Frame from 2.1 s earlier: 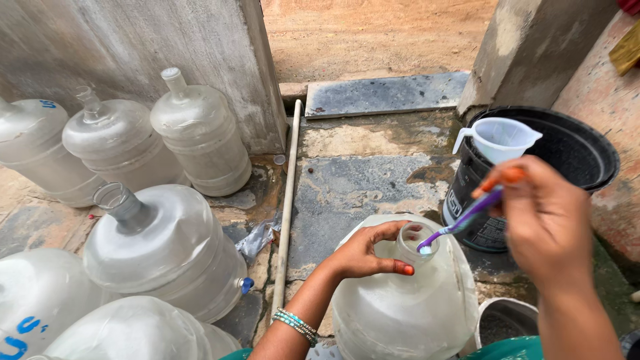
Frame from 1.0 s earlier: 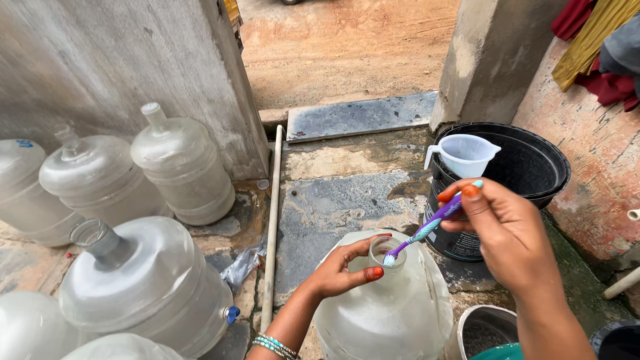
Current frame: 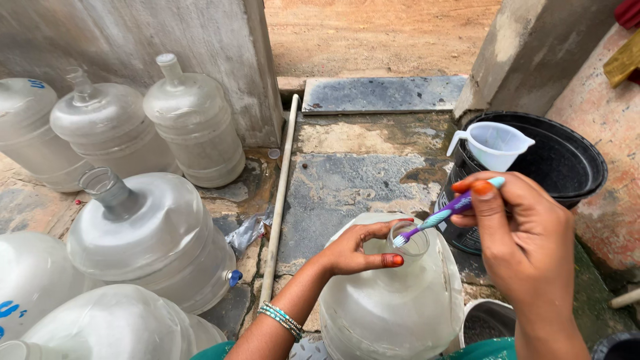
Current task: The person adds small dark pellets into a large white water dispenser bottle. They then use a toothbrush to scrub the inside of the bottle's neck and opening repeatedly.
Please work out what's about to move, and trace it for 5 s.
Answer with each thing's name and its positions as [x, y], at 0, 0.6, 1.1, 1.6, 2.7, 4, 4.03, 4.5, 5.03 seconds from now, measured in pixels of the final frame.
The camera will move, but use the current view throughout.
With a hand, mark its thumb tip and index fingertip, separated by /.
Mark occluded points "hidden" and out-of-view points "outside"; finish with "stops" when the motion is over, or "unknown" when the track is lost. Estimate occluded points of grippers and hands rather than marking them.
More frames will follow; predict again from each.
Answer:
purple and teal toothbrush: [446, 212] [429, 224] [428, 226] [431, 226] [412, 237] [397, 233] [398, 233] [445, 207] [429, 219]
left hand: [400, 264]/[410, 234] [399, 265]/[408, 227] [397, 264]/[405, 227] [399, 266]/[407, 229] [397, 267]/[404, 229] [399, 265]/[404, 219] [399, 263]/[403, 218] [395, 250]/[401, 211] [389, 254]/[398, 218]
right hand: [475, 189]/[459, 192] [440, 205]/[428, 208] [441, 203]/[426, 213] [446, 199]/[431, 211] [408, 188]/[405, 216] [400, 205]/[403, 215] [401, 204]/[402, 214] [476, 185]/[459, 189] [459, 196]/[441, 193]

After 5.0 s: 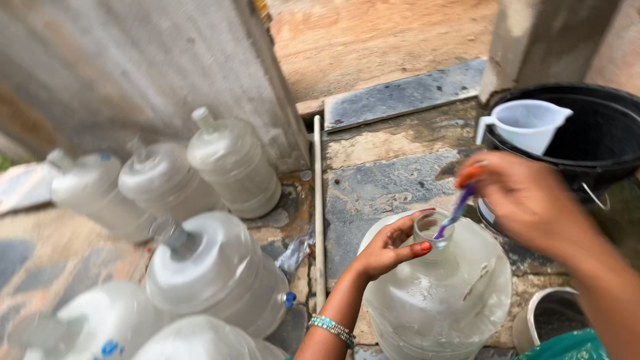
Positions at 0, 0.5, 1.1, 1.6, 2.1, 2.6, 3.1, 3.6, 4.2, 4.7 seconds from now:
purple and teal toothbrush: [457, 208] [461, 197] [465, 199] [473, 207] [467, 215] [469, 217] [458, 225] [457, 225] [442, 227] [434, 229]
left hand: [427, 249]/[431, 212] [428, 247]/[431, 211] [431, 244]/[434, 207] [436, 251]/[437, 213] [435, 253]/[436, 216] [431, 253]/[432, 215] [430, 255]/[432, 217] [432, 260]/[436, 222] [431, 266]/[433, 239] [434, 262]/[438, 221]
right hand: [480, 180]/[463, 181] [479, 163]/[474, 179] [488, 158]/[475, 175] [488, 176]/[480, 194] [488, 189]/[480, 206] [492, 198]/[486, 208] [464, 214]/[470, 220] [463, 209]/[470, 218] [423, 236]/[424, 233] [426, 185]/[429, 208]

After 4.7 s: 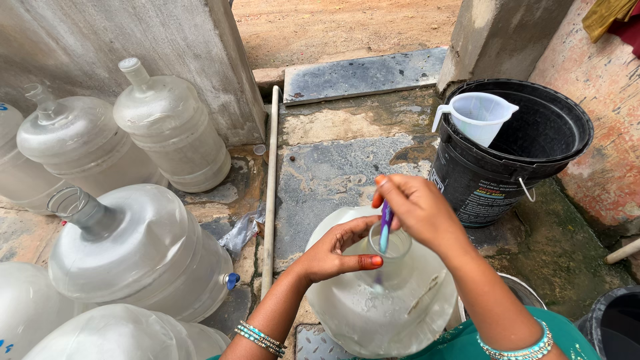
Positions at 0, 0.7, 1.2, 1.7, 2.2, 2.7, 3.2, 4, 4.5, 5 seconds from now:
purple and teal toothbrush: [384, 230] [391, 220] [396, 241] [464, 206] [460, 214] [450, 224] [439, 226] [416, 226] [391, 233] [417, 212]
large translucent white water bottle: [382, 283] [382, 277] [389, 289] [394, 286] [395, 288] [394, 287] [394, 288] [392, 288] [381, 282] [377, 275]
left hand: [380, 266]/[389, 221] [401, 249]/[374, 203] [389, 280]/[397, 210] [394, 275]/[405, 223] [393, 275]/[404, 224] [392, 274]/[402, 224] [394, 275]/[404, 226] [398, 264]/[401, 222] [395, 266]/[392, 215] [387, 270]/[388, 214]
right hand: [382, 182]/[381, 207] [405, 188]/[392, 200] [389, 202]/[389, 214] [508, 163]/[476, 180] [493, 175]/[465, 190] [499, 180]/[464, 196] [460, 187]/[442, 201] [416, 194]/[410, 206] [389, 202]/[388, 213] [453, 176]/[432, 183]

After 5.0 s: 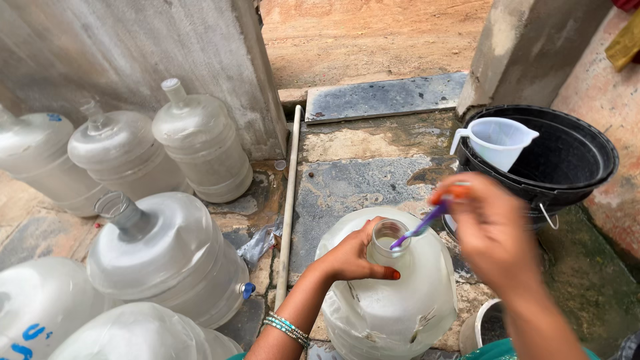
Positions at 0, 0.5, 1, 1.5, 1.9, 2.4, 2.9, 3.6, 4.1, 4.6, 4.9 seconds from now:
purple and teal toothbrush: [423, 223] [406, 234] [407, 229] [405, 230] [400, 241] [398, 247] [397, 246] [407, 241] [399, 248] [406, 254] [411, 259]
left hand: [396, 280]/[398, 227] [396, 293]/[405, 239] [399, 281]/[400, 240] [400, 268]/[398, 235] [388, 271]/[399, 237] [383, 277]/[399, 242] [384, 278]/[398, 242] [384, 281]/[399, 246] [382, 281]/[396, 247] [381, 281]/[395, 237] [377, 285]/[395, 247]
right hand: [455, 191]/[437, 197] [422, 198]/[415, 210] [423, 198]/[413, 201] [417, 197]/[409, 203] [402, 211]/[398, 215] [400, 226]/[392, 224] [393, 221]/[391, 231] [413, 209]/[407, 219] [397, 222]/[393, 225] [378, 229]/[385, 233] [408, 234]/[417, 249]

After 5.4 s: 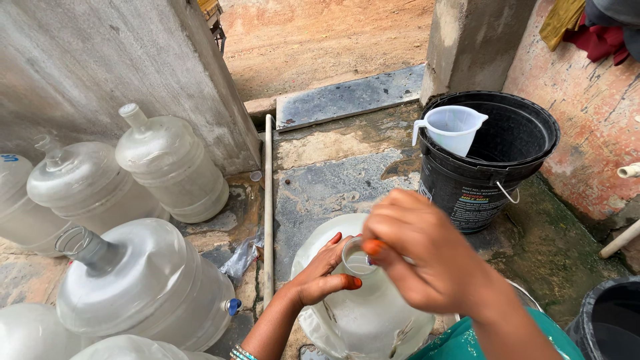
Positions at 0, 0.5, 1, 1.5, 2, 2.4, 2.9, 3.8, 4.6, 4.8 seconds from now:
purple and teal toothbrush: [370, 260] [376, 255] [383, 249] [351, 261] [359, 247] [352, 262] [354, 253] [368, 266] [349, 265] [350, 264]
large translucent white water bottle: [362, 291] [361, 289] [361, 288] [353, 292] [353, 291] [355, 290] [353, 292] [354, 293] [352, 285] [348, 283]
left hand: [354, 287]/[369, 247] [354, 290]/[369, 258] [368, 292]/[369, 242] [352, 294]/[355, 245] [339, 291]/[359, 247] [341, 289]/[359, 245] [340, 290]/[362, 246] [341, 296]/[364, 254] stops
right hand: [370, 254]/[382, 253] [372, 258]/[382, 259] [394, 233]/[402, 242] [348, 248]/[350, 242] [362, 222]/[356, 229] [341, 235]/[339, 237] [356, 231]/[355, 233] [394, 254]/[394, 261] [333, 244]/[344, 248] [354, 241]/[362, 249]

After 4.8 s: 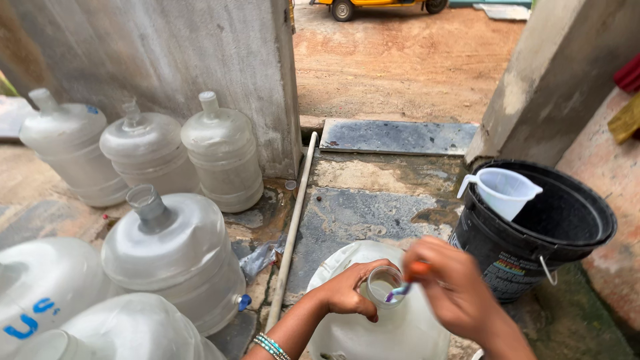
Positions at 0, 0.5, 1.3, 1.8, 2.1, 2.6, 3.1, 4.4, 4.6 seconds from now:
purple and teal toothbrush: [403, 288] [399, 287] [417, 286] [421, 279] [388, 290] [400, 276] [405, 271] [402, 268] [435, 254]
left hand: [373, 319]/[398, 283] [373, 320]/[396, 283] [368, 318]/[395, 285] [384, 316]/[390, 264] [393, 313]/[382, 261] [410, 312]/[415, 260] [411, 298]/[397, 252] [409, 306]/[399, 249] [409, 303]/[398, 255]
right hand: [413, 267]/[415, 278] [397, 262]/[398, 272] [436, 268]/[429, 278] [440, 257]/[434, 265] [394, 284]/[386, 276] [398, 257]/[395, 252] [408, 245]/[409, 243] [413, 237]/[405, 242] [476, 220]/[457, 225]

